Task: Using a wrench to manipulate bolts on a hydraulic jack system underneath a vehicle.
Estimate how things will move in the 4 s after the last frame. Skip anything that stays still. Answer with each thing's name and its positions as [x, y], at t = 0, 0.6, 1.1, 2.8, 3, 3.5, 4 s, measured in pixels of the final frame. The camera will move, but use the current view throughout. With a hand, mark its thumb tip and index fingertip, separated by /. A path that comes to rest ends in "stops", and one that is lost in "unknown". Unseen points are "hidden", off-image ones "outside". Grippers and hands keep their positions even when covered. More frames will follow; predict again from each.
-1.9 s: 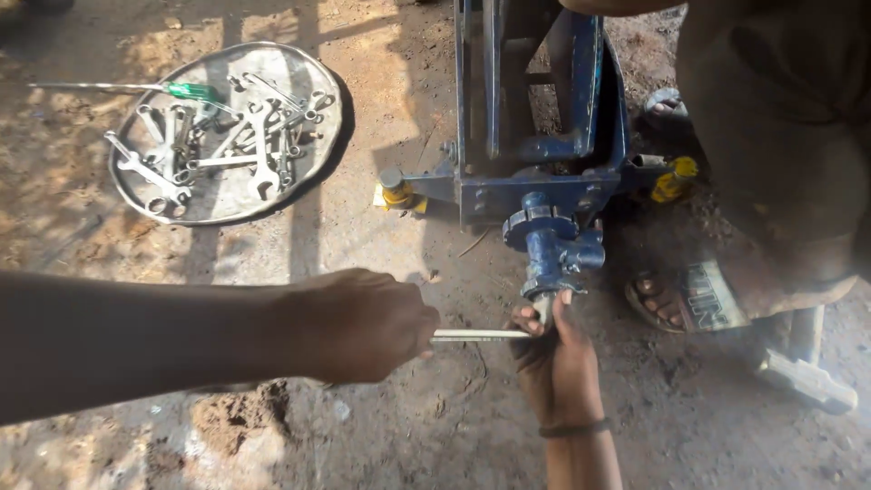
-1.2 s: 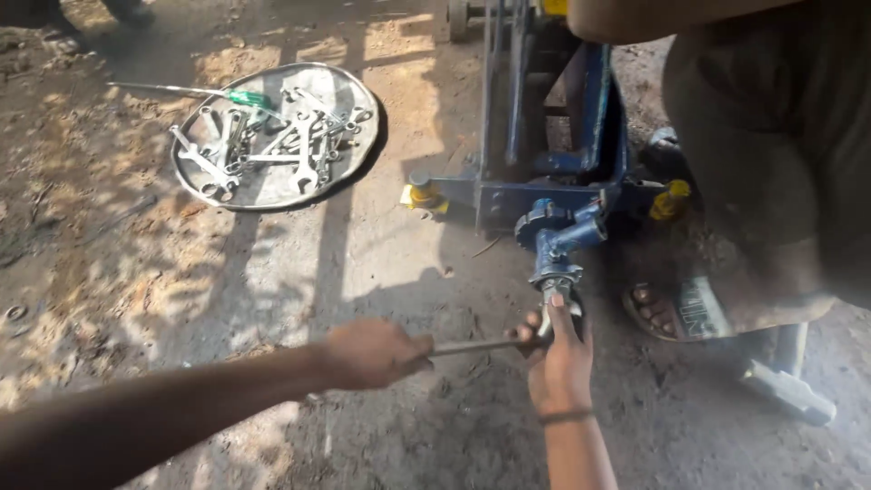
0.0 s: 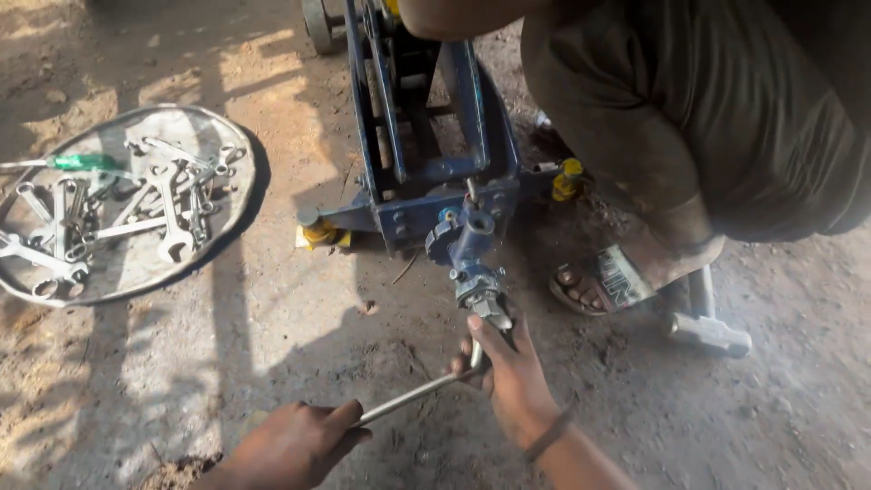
long steel offset ring wrench: [419, 392] [426, 374] [430, 378] [420, 409] [397, 369] [411, 388] [414, 392]
blue jack screw hub with handle socket: [468, 253] [480, 260] [474, 267] [484, 262] [476, 265] [474, 274] [480, 271]
left hand: [366, 438]/[350, 426] [359, 410]/[351, 397] [381, 428]/[368, 409] unknown
right hand: [475, 322]/[490, 304] [481, 299]/[490, 309] [484, 317]/[512, 312] [522, 328]/[500, 332] [528, 325]/[490, 328] [518, 307]/[480, 326] [518, 312]/[484, 335]

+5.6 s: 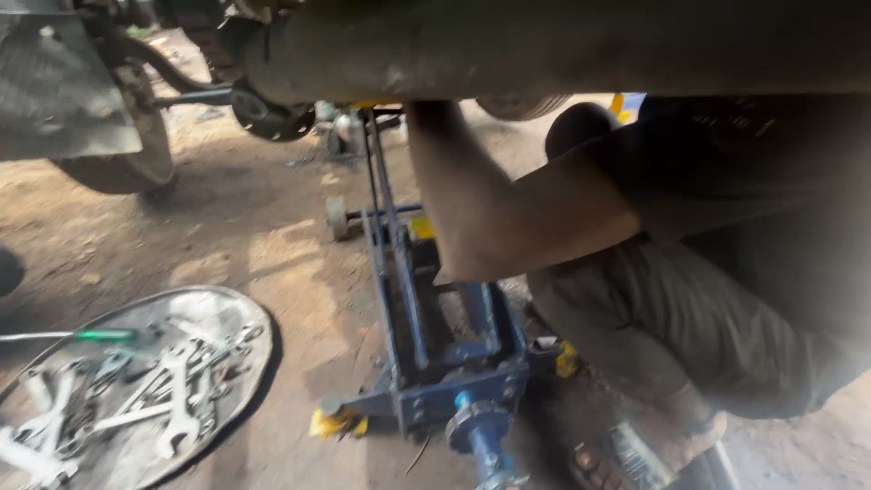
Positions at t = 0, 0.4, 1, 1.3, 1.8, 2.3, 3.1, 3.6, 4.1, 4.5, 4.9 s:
blue jack screw hub with handle socket: hidden [496, 407] [482, 439] [481, 441] [484, 445] [485, 446] [485, 447] [481, 443] [479, 437] [483, 445] [483, 437]

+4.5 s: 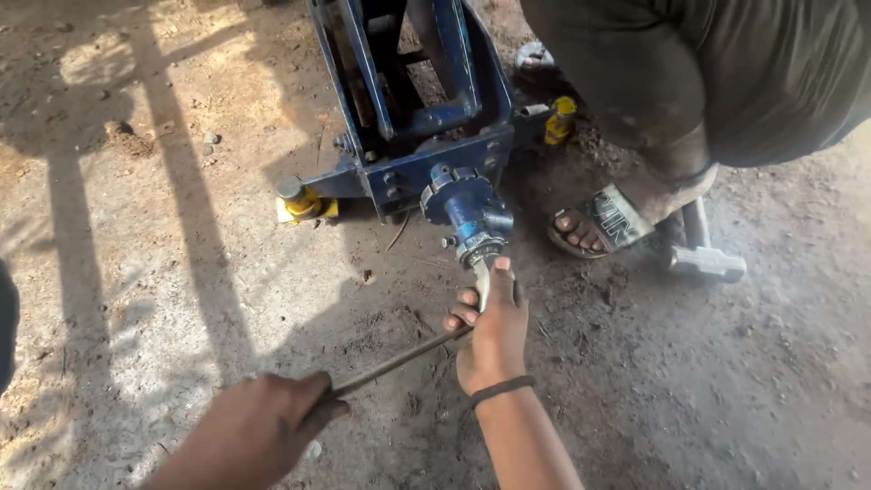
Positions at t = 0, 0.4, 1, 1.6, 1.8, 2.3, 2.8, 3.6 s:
long steel offset ring wrench: [400, 359] [410, 359] [403, 345] [414, 358] [398, 333] [428, 315] [393, 334] [393, 344]
blue jack screw hub with handle socket: [464, 214] [464, 207] [461, 212] [477, 207] [468, 213] [478, 188] [462, 213] [462, 211]
left hand: [342, 407]/[324, 410] [351, 412]/[336, 420] [344, 386]/[323, 395] [373, 411]/[361, 398] [346, 384]/[320, 393] [387, 370]/[369, 359] [320, 376]/[307, 391] [337, 389]/[321, 407]
right hand: [506, 258]/[486, 266] [500, 249]/[482, 267] [496, 250]/[479, 263] [490, 267]/[493, 272] [497, 254]/[487, 265] [476, 251]/[495, 252] [485, 252]/[476, 263] [497, 262]/[480, 280]

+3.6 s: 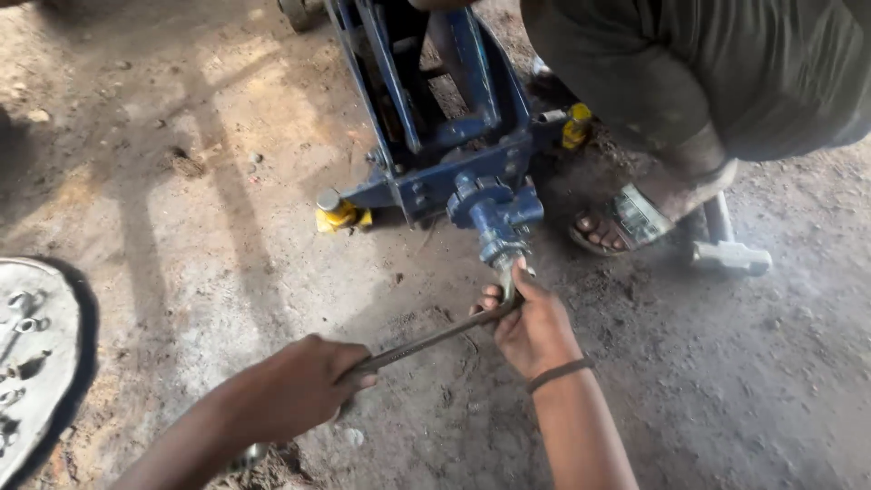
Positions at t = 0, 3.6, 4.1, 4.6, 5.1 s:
long steel offset ring wrench: [429, 340] [477, 336] [457, 350] [425, 321] [437, 333]
blue jack screw hub with handle socket: [489, 218] [491, 219] [487, 235] [485, 199] [482, 214]
right hand: [522, 264]/[507, 281] [525, 263]/[522, 268] [505, 258]/[512, 265] [516, 238]/[505, 254] [488, 255]/[520, 241]

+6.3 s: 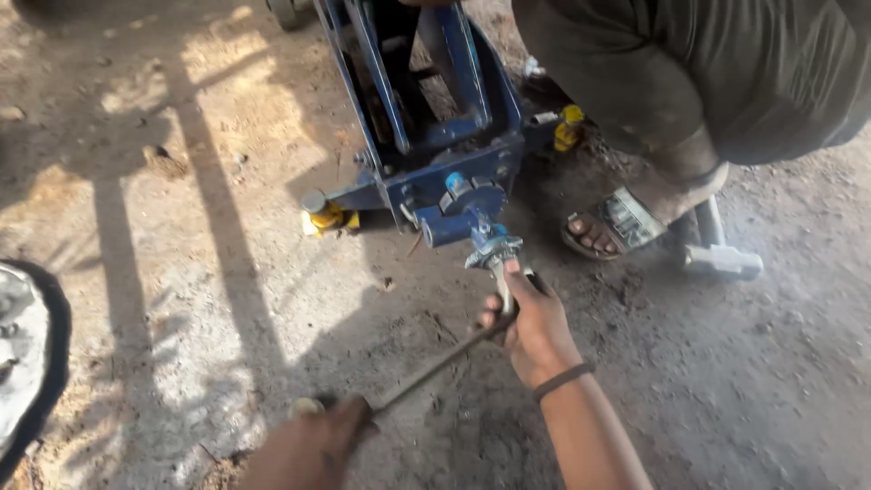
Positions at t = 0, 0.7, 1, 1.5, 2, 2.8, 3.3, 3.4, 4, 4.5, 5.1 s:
long steel offset ring wrench: [435, 367] [439, 366] [423, 346] [435, 348] [408, 346] [409, 357] [426, 365] [423, 380] [417, 367] [404, 363] [429, 359]
left hand: [365, 422]/[360, 421] [389, 410]/[385, 401] [319, 410]/[356, 370] [387, 400]/[385, 394] [345, 401]/[335, 403] [335, 414]/[329, 421] [380, 419]/[363, 419] [365, 437]/[355, 427] [363, 417]/[353, 420] [332, 430]/[344, 408] [378, 413]/[369, 410]
right hand: [510, 264]/[508, 275] [498, 270]/[526, 263] [510, 261]/[498, 279] [489, 266]/[512, 258] [499, 258]/[492, 268] [508, 253]/[493, 272] [488, 273]/[505, 267] [493, 269]/[498, 270] [487, 265]/[501, 269] [512, 263]/[501, 278] [485, 272]/[504, 268]

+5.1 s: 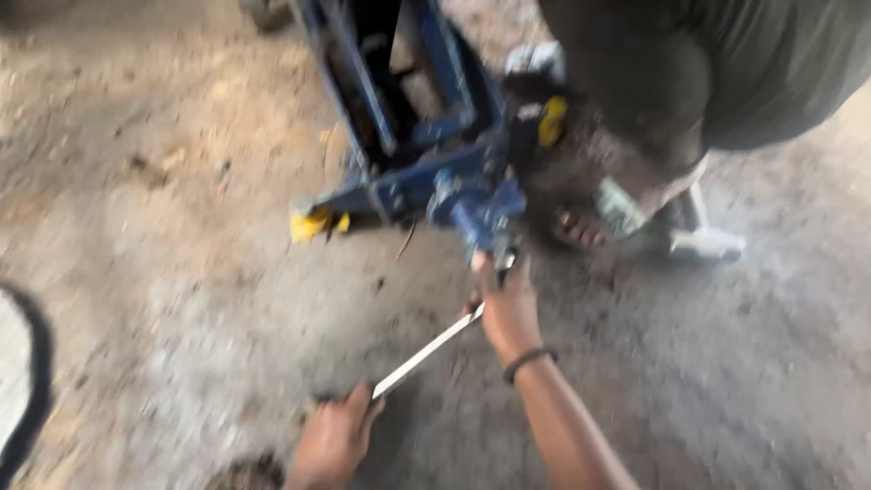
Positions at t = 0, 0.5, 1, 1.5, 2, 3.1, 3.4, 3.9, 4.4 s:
long steel offset ring wrench: [426, 351] [411, 339] [432, 351] [413, 347] [437, 381] [411, 346] [418, 338] [441, 362] [434, 345]
left hand: [377, 407]/[369, 405] [326, 391]/[326, 415] [384, 405]/[374, 407] [349, 404]/[332, 410] [389, 428]/[378, 423] [346, 412]/[352, 409] [358, 391]/[356, 388] [380, 421]/[387, 392] [375, 386]/[373, 384]
right hand: [478, 263]/[496, 258] [499, 248]/[487, 264] [482, 260]/[499, 254] [492, 251]/[487, 262] [488, 272]/[501, 264] [501, 251]/[498, 262] [484, 251]/[492, 258] [499, 277]/[501, 271] [492, 261]/[503, 255]

